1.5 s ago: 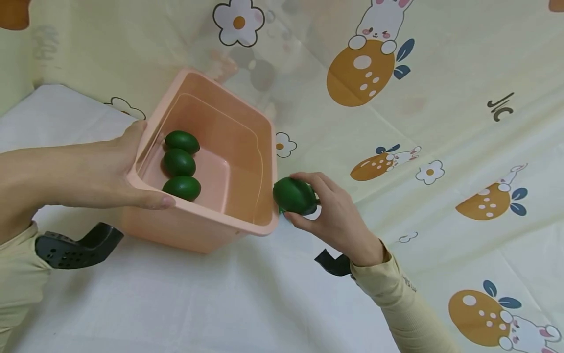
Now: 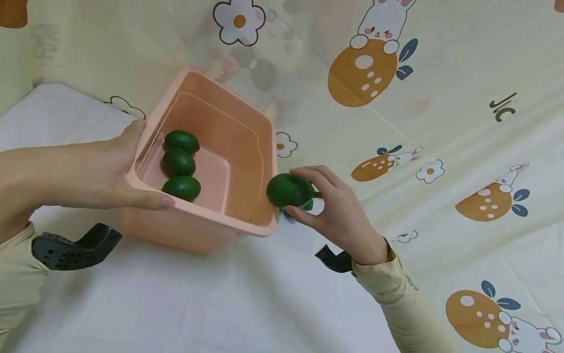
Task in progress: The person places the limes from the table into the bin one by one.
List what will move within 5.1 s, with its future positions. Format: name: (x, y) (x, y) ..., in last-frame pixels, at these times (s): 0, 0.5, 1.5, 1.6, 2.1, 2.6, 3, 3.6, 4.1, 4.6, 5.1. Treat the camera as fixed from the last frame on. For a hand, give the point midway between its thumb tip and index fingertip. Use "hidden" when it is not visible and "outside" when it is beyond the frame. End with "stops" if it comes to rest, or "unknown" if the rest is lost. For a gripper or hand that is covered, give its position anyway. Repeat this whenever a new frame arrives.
green lime: (289, 190) (289, 190) (271, 187) (217, 207) stops
right hand: (298, 192) (299, 191) (298, 189) (299, 189) (301, 191) (304, 194) (314, 197) (329, 195) (327, 196) (316, 200) (311, 201)

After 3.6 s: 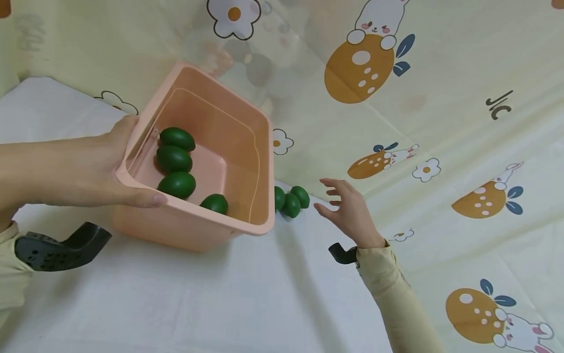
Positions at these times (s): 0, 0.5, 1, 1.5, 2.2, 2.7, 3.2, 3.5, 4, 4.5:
pink plastic bin: (199, 159) (200, 159) (203, 158) (206, 160) (209, 162) (214, 164) (218, 165) stops
green lime: (300, 196) (300, 196) (300, 196) (305, 196) (305, 195) (311, 197) (323, 198) (330, 199) (337, 202) (346, 203)
left hand: (171, 155) (174, 155) (172, 159) (170, 165) (175, 166) (178, 165) (180, 165) stops
right hand: (326, 193) (324, 194) (312, 198) (307, 199) (307, 196) (311, 198) (321, 198) (326, 198) (330, 200) (335, 200)

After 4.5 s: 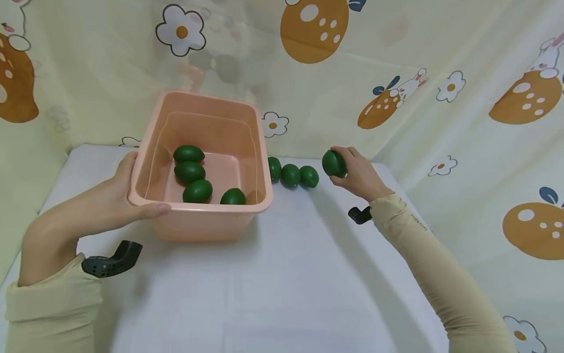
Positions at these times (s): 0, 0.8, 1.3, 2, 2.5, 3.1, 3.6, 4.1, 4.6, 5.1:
green lime: (334, 164) (292, 157) (260, 152) (221, 163) stops
right hand: (339, 164) (297, 161) (268, 153) (286, 153) (313, 153) (329, 165) (316, 176) (312, 175) (312, 175) (318, 176)

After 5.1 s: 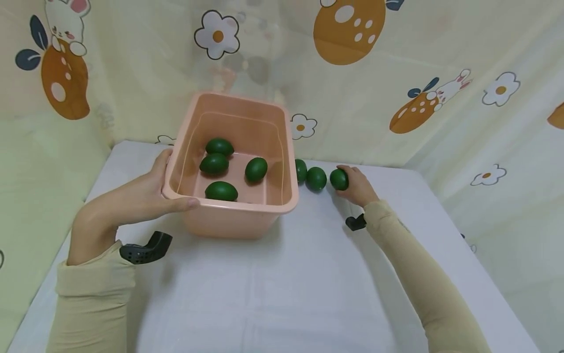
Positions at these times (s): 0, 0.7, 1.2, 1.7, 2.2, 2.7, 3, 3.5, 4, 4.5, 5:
green lime: (339, 179) (341, 175) (332, 167) (317, 160) (296, 153) (283, 152) (280, 152) (228, 176) stops
right hand: (345, 179) (345, 174) (335, 167) (320, 160) (300, 153) (288, 151) (285, 150) (290, 146) (299, 141) (324, 141) (326, 166)

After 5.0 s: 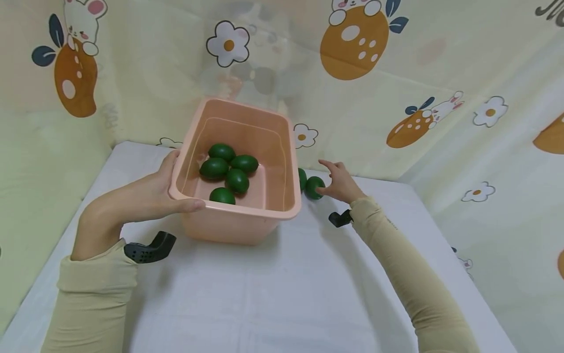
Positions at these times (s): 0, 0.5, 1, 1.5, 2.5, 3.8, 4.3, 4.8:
green lime: (315, 187) (312, 184) (311, 183) (314, 183) (325, 182) (331, 159) (325, 150) (306, 149)
right hand: (326, 175) (320, 184) (318, 184) (320, 184) (330, 181) (333, 158) (326, 149) (308, 148)

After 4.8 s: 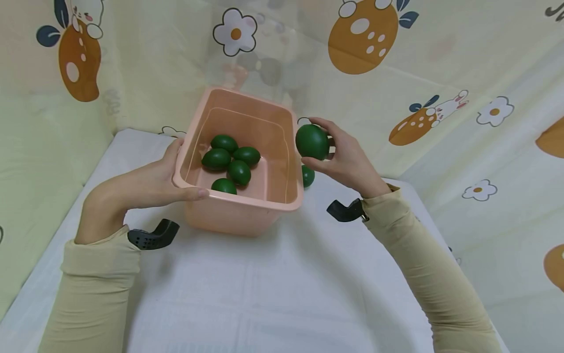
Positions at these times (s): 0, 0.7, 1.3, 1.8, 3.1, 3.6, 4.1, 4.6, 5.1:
green lime: (312, 142) (255, 192) stops
green lime: (308, 176) (308, 176) (308, 176) (307, 174) (312, 174) (321, 170) (326, 163) (326, 152) (310, 138)
right hand: (313, 142) (331, 129) (326, 152) (311, 173) (316, 174) (325, 170) (329, 161) (329, 150) (314, 138)

